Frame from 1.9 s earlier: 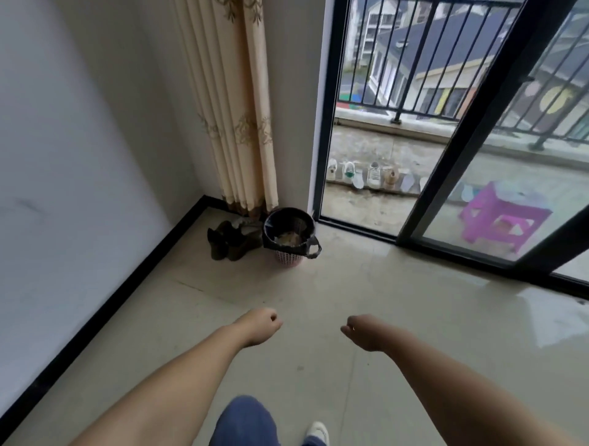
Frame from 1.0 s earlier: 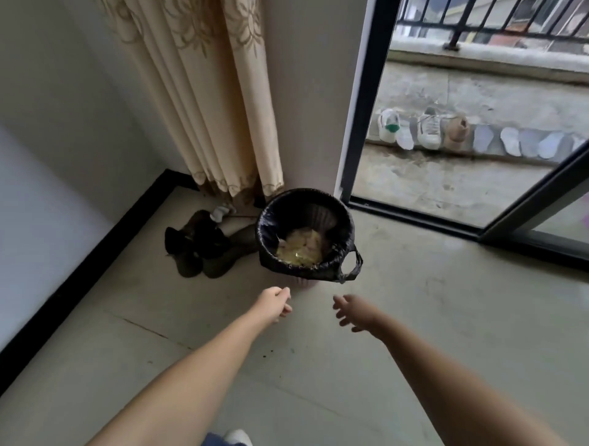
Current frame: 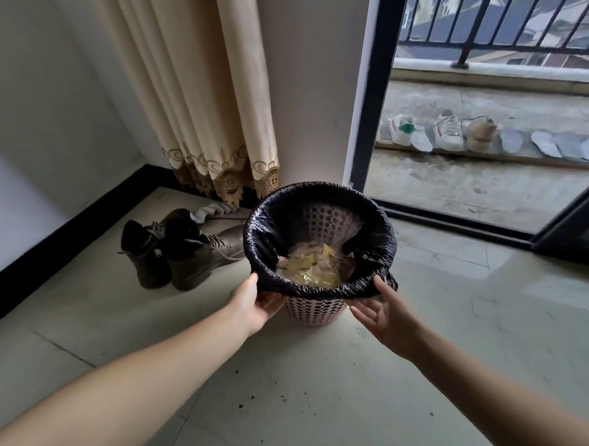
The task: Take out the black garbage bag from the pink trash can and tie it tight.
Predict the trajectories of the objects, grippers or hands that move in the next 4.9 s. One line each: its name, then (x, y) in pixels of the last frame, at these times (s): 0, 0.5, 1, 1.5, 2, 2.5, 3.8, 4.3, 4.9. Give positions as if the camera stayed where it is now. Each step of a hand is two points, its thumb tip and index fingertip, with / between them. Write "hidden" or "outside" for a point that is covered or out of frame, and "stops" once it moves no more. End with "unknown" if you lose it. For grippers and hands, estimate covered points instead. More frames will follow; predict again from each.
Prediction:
black garbage bag: (318, 242) (328, 246) (321, 253) (326, 294) (315, 304) (331, 299) (470, 222) (404, 363) (398, 338)
pink perforated trash can: (316, 303) (325, 304) (358, 302) (342, 319) (353, 311) (345, 315) (307, 247) (321, 253) (321, 253)
left hand: (265, 272)/(274, 271) (259, 243)/(260, 245) (347, 255)/(351, 273) (304, 285)/(296, 224) (311, 270)/(329, 263) (291, 314)/(302, 270) (280, 249)/(279, 251) (361, 274)/(354, 284) (349, 204)/(359, 213)
right hand: (369, 277)/(352, 282) (407, 248)/(396, 261) (325, 279)/(331, 235) (361, 276)/(345, 275) (322, 310)/(319, 261) (361, 257)/(352, 262) (569, 211)/(533, 216) (410, 310)/(410, 301) (463, 244)/(457, 250)

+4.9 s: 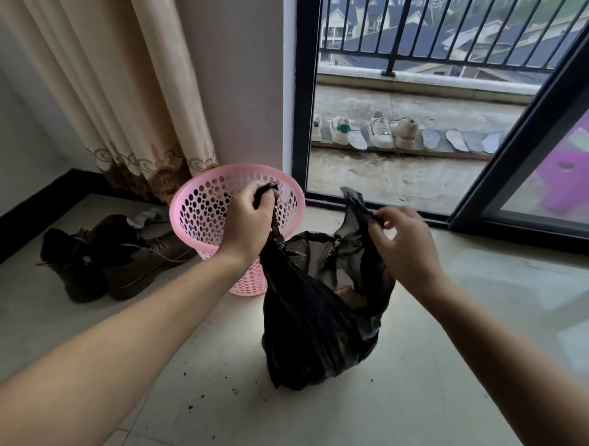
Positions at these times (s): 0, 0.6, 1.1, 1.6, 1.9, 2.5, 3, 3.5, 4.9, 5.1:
black garbage bag: (320, 303) (319, 308) (317, 328) (320, 322) (321, 326) (316, 331) (316, 332) (314, 329) (313, 350) (318, 350)
left hand: (271, 188)/(281, 196) (272, 202)/(281, 204) (326, 230)/(338, 227) (294, 213)/(296, 211) (319, 269)/(333, 260) (309, 254)/(319, 263) (308, 253)/(314, 253) (241, 282)/(234, 282) (302, 289)/(327, 269) (314, 275)/(321, 275)
right hand: (371, 217)/(368, 223) (364, 258)/(372, 264) (288, 254)/(290, 252) (317, 232)/(322, 271) (316, 229)/(319, 254) (309, 258)/(310, 252) (314, 256)/(316, 233) (386, 293)/(374, 288) (297, 301)/(309, 306) (306, 271)/(306, 280)

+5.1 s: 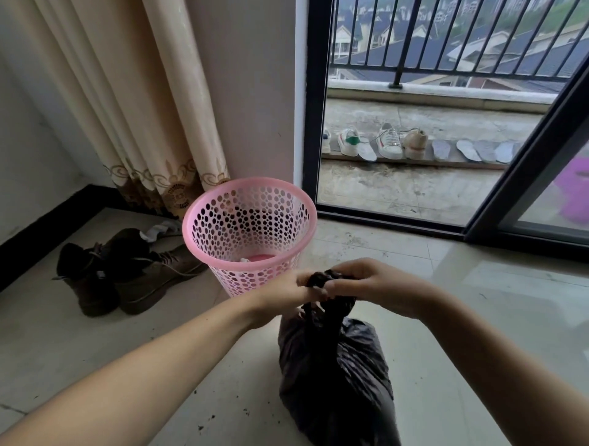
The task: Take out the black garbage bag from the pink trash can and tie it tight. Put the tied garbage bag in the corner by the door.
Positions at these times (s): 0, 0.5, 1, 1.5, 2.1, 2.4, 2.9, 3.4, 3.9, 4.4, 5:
black garbage bag: (336, 372) (304, 364) (298, 358) (351, 353) hidden hidden hidden hidden hidden hidden hidden
left hand: (329, 292)/(337, 292) (311, 306)/(290, 316) (307, 327)/(289, 343) (334, 269)/(303, 288) unknown
right hand: (322, 289)/(322, 297) (328, 315)/(336, 328) (326, 335)/(337, 343) (375, 283)/(399, 294) unknown

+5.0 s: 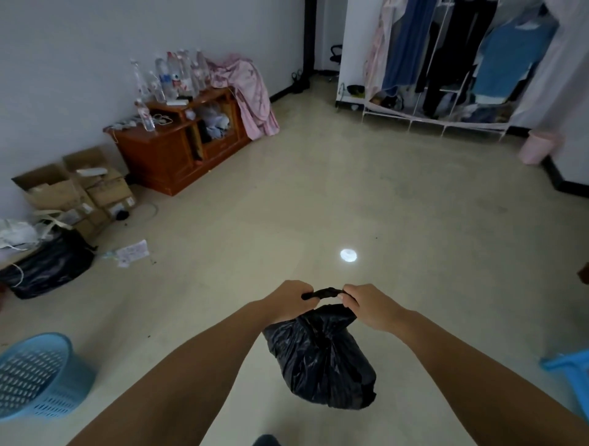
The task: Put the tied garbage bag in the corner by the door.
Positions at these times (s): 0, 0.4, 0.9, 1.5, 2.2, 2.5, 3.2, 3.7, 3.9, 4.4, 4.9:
black garbage bag: (322, 357) (302, 234) (310, 176) (319, 129) (319, 99) (316, 89) (317, 72) (318, 63) (313, 59) (310, 54) (307, 49)
left hand: (317, 297)/(305, 305) (305, 199)/(296, 203) (312, 152)/(306, 155) (319, 115)/(315, 116) (317, 89)/(315, 90) (313, 82)/(311, 82) (316, 66)/(314, 66) (316, 58)/(314, 58) (313, 54)/(311, 53) (309, 49)/(308, 48) (306, 45)/(305, 45)
right hand: (341, 294)/(351, 306) (322, 198)/(328, 205) (324, 152)/(328, 156) (327, 113)/(331, 114) (324, 87)/(326, 90) (319, 80)/(322, 82) (320, 64)/(322, 66) (320, 56)/(322, 58) (317, 53)/(318, 54) (313, 48)/(314, 49) (308, 45)/(309, 47)

